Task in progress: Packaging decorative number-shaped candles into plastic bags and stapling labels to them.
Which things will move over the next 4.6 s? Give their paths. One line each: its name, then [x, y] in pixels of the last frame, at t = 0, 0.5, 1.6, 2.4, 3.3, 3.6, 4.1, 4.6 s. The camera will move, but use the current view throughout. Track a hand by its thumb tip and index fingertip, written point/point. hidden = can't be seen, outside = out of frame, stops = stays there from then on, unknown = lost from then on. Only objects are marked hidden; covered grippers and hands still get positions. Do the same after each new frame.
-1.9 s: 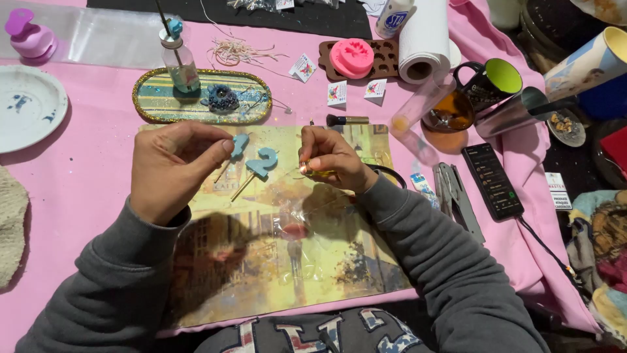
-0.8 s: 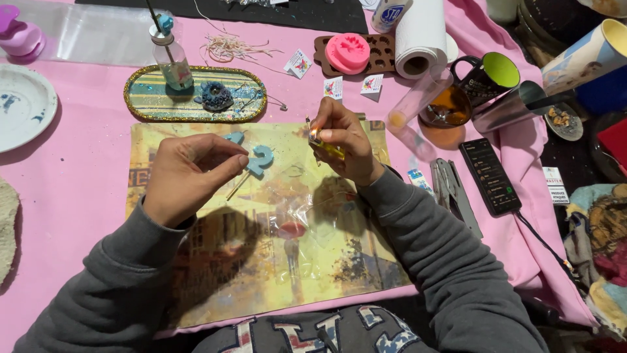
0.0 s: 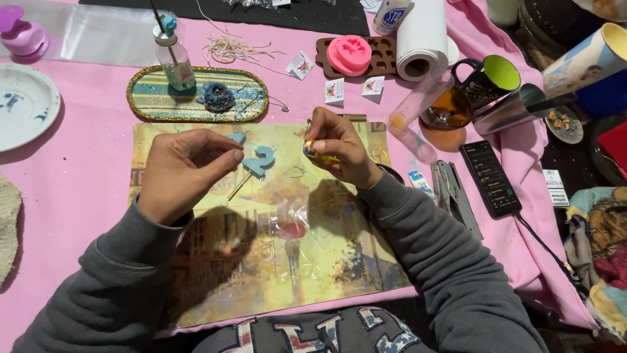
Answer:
yellow lighter: [321, 156] [312, 172] [312, 174] [327, 148] [316, 170] [317, 170] [323, 155] [303, 180]
left hand: [238, 159]/[238, 150] [231, 150]/[231, 142] [232, 151]/[232, 144] [240, 161]/[240, 152] [235, 156]/[237, 148] [236, 158]/[238, 150] [241, 161]/[241, 152] [229, 146]/[229, 137]
right hand: [317, 145]/[312, 139] [307, 161]/[300, 155] [303, 162]/[298, 156] [322, 133]/[310, 121] [308, 156]/[301, 152] [307, 155]/[301, 151] [314, 140]/[308, 137] [299, 170]/[291, 166]

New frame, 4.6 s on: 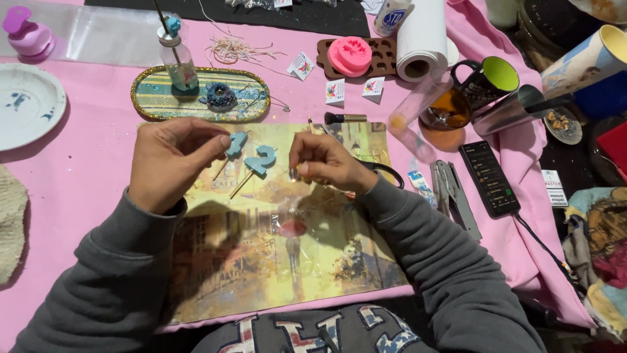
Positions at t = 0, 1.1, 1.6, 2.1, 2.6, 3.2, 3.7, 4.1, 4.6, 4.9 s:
yellow lighter: [300, 176] [399, 177] stops
small clear plastic bag: [262, 169] [280, 175] [284, 171] [282, 169] [287, 173] [277, 182] [279, 184] [279, 187] [280, 202] [280, 212]
left hand: [227, 144]/[228, 135] [252, 147]/[250, 133] [250, 148]/[248, 134] [248, 145]/[245, 130] [251, 155]/[249, 140] [263, 154]/[259, 135] [267, 156]/[267, 147] [263, 158]/[268, 161] [274, 184]/[266, 187] [272, 208]/[265, 204]
right hand: [297, 168]/[289, 164] [295, 157]/[298, 144] [328, 117]/[311, 142] [313, 128]/[314, 108] [323, 113]/[316, 105] [287, 165]/[284, 157] [288, 157]/[294, 136] [286, 166]/[290, 147] [281, 194]/[284, 187] [288, 190]/[296, 190]

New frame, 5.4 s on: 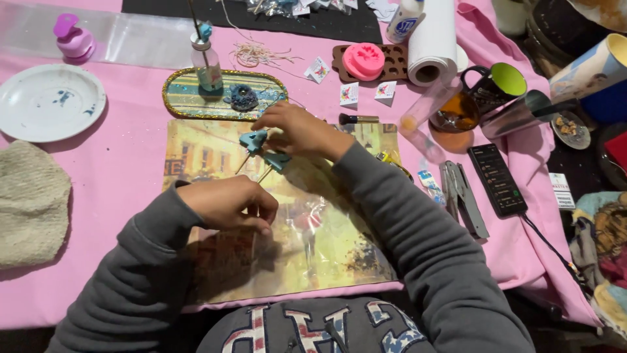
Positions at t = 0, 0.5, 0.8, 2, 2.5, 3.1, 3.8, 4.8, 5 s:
small clear plastic bag: [281, 227] [278, 220] [280, 203] [285, 198] [287, 201] [288, 198] [286, 189] [275, 173] [276, 176]
blue number 4 candle: [253, 141] [246, 138] [257, 123] [287, 162] [304, 169] [305, 168] [294, 174] [272, 168] [274, 177]
left hand: [268, 233]/[262, 228] [267, 227]/[260, 223] [266, 210]/[259, 207] [269, 187]/[266, 178] [275, 191]/[269, 181] [274, 186]/[270, 178] [278, 175]/[270, 170] [258, 127]/[256, 130] [268, 131]/[262, 135]
right hand: [266, 142]/[256, 130] [253, 155]/[243, 134] [258, 140]/[254, 121] [315, 156]/[290, 141] [312, 177]/[288, 152] [308, 175]/[290, 148] [297, 172]/[291, 165] [274, 148]/[261, 125] [279, 147]/[268, 119]

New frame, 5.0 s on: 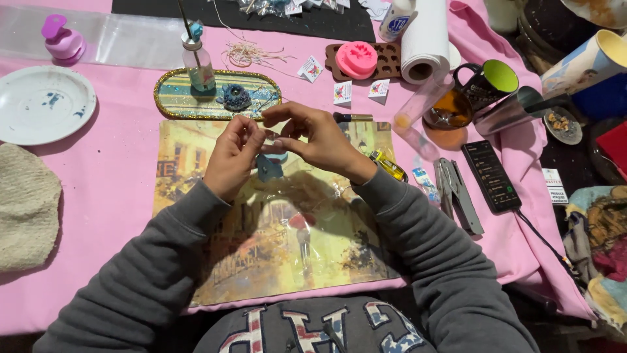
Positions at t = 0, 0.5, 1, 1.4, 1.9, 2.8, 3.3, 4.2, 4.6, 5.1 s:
small clear plastic bag: [273, 172] [285, 178] [291, 183] [295, 183] [298, 180] [295, 178] [294, 181] [292, 184] [285, 179] [286, 182]
blue number 4 candle: [269, 168] [279, 175] [279, 181] [284, 182] [285, 179] [287, 176] [281, 172] [279, 180] [269, 177] [271, 179]
left hand: [265, 127]/[259, 131] [280, 159]/[262, 125] [277, 156]/[269, 139] [276, 157]/[286, 147] [286, 156]/[285, 149] [284, 154]/[281, 145] [295, 170]/[286, 154] [281, 163]/[280, 156] [267, 147]/[263, 146] [271, 149]/[267, 149]
right hand: [276, 143]/[264, 114] [292, 146]/[299, 111] [308, 163]/[323, 150] [315, 157]/[313, 142] [311, 159]/[312, 148] [313, 155]/[308, 152] [301, 168]/[302, 153] [315, 155]/[307, 148] [329, 97]/[351, 81] [342, 92]/[341, 85]

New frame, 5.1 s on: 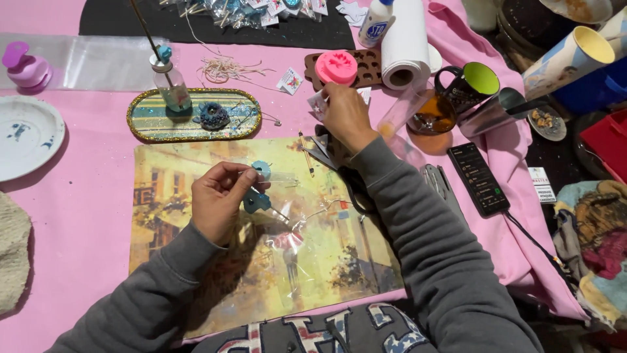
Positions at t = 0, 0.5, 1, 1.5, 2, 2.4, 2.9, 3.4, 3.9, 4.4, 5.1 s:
folded printed paper label: [318, 103] [297, 129] [285, 164] [278, 177] [270, 175] [270, 177] [271, 179] [262, 167] [266, 168] [278, 176] [281, 180]
gray metal stapler: [443, 191] [443, 191] [443, 191] [443, 191] [443, 191] [443, 191] [443, 191] [440, 196] [439, 199] [453, 197] [324, 152]
left hand: [255, 170]/[251, 170] [257, 173]/[255, 173] [256, 175]/[254, 174] [259, 175]/[257, 173] [265, 175]/[261, 172] [264, 175]/[258, 175] [266, 177]/[262, 174] [255, 171]/[251, 169] [252, 178]/[255, 171] [272, 180]/[268, 176] [274, 184]/[270, 180]
right hand: [325, 105]/[324, 99] [305, 138]/[312, 98] [288, 158]/[286, 144] [274, 171]/[276, 161] [268, 164]/[271, 160] [267, 167]/[269, 163] [271, 165]/[272, 163] [366, 176]/[374, 144] [433, 237]/[464, 211] [424, 223]/[423, 215] [300, 178]/[304, 169]

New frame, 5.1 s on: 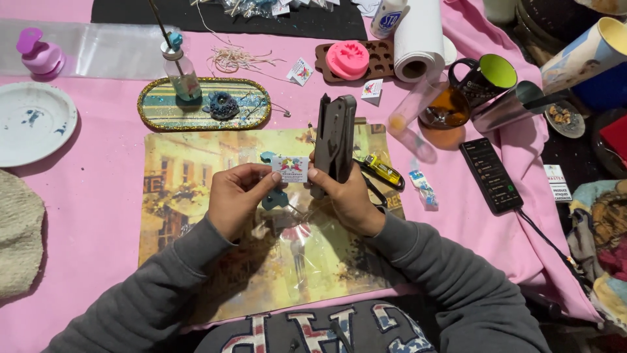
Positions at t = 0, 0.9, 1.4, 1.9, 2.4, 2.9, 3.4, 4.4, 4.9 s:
small clear plastic bag: [286, 201] [276, 200] [278, 201] [276, 201] [275, 199] [275, 198] [276, 199] [275, 203] [273, 199]
blue number 4 candle: [274, 199] [265, 196] [268, 197] [264, 197] [264, 195] [264, 194] [265, 194] [264, 200] [260, 195]
folded printed paper label: [290, 170] [285, 168] [287, 169] [286, 169] [280, 169] [277, 167] [278, 167] [280, 171] [276, 162]
gray metal stapler: [334, 142] [335, 127] [294, 131] [321, 133] [314, 144] [299, 158] [302, 161] [304, 171] [338, 139]
left hand: [283, 174]/[279, 171] [275, 172]/[275, 166] [275, 174]/[276, 167] [271, 172]/[272, 165] [267, 175]/[267, 165] [265, 175]/[265, 164] [267, 176]/[265, 164] [272, 177]/[269, 170] [260, 172]/[262, 163]
right hand: [309, 169]/[312, 160] [348, 154]/[344, 134] [290, 165]/[291, 151] [345, 145]/[331, 116] [335, 121]/[326, 116] [294, 124]/[303, 121] [296, 132]/[301, 124] [326, 137]/[326, 134] [357, 112]/[351, 101]

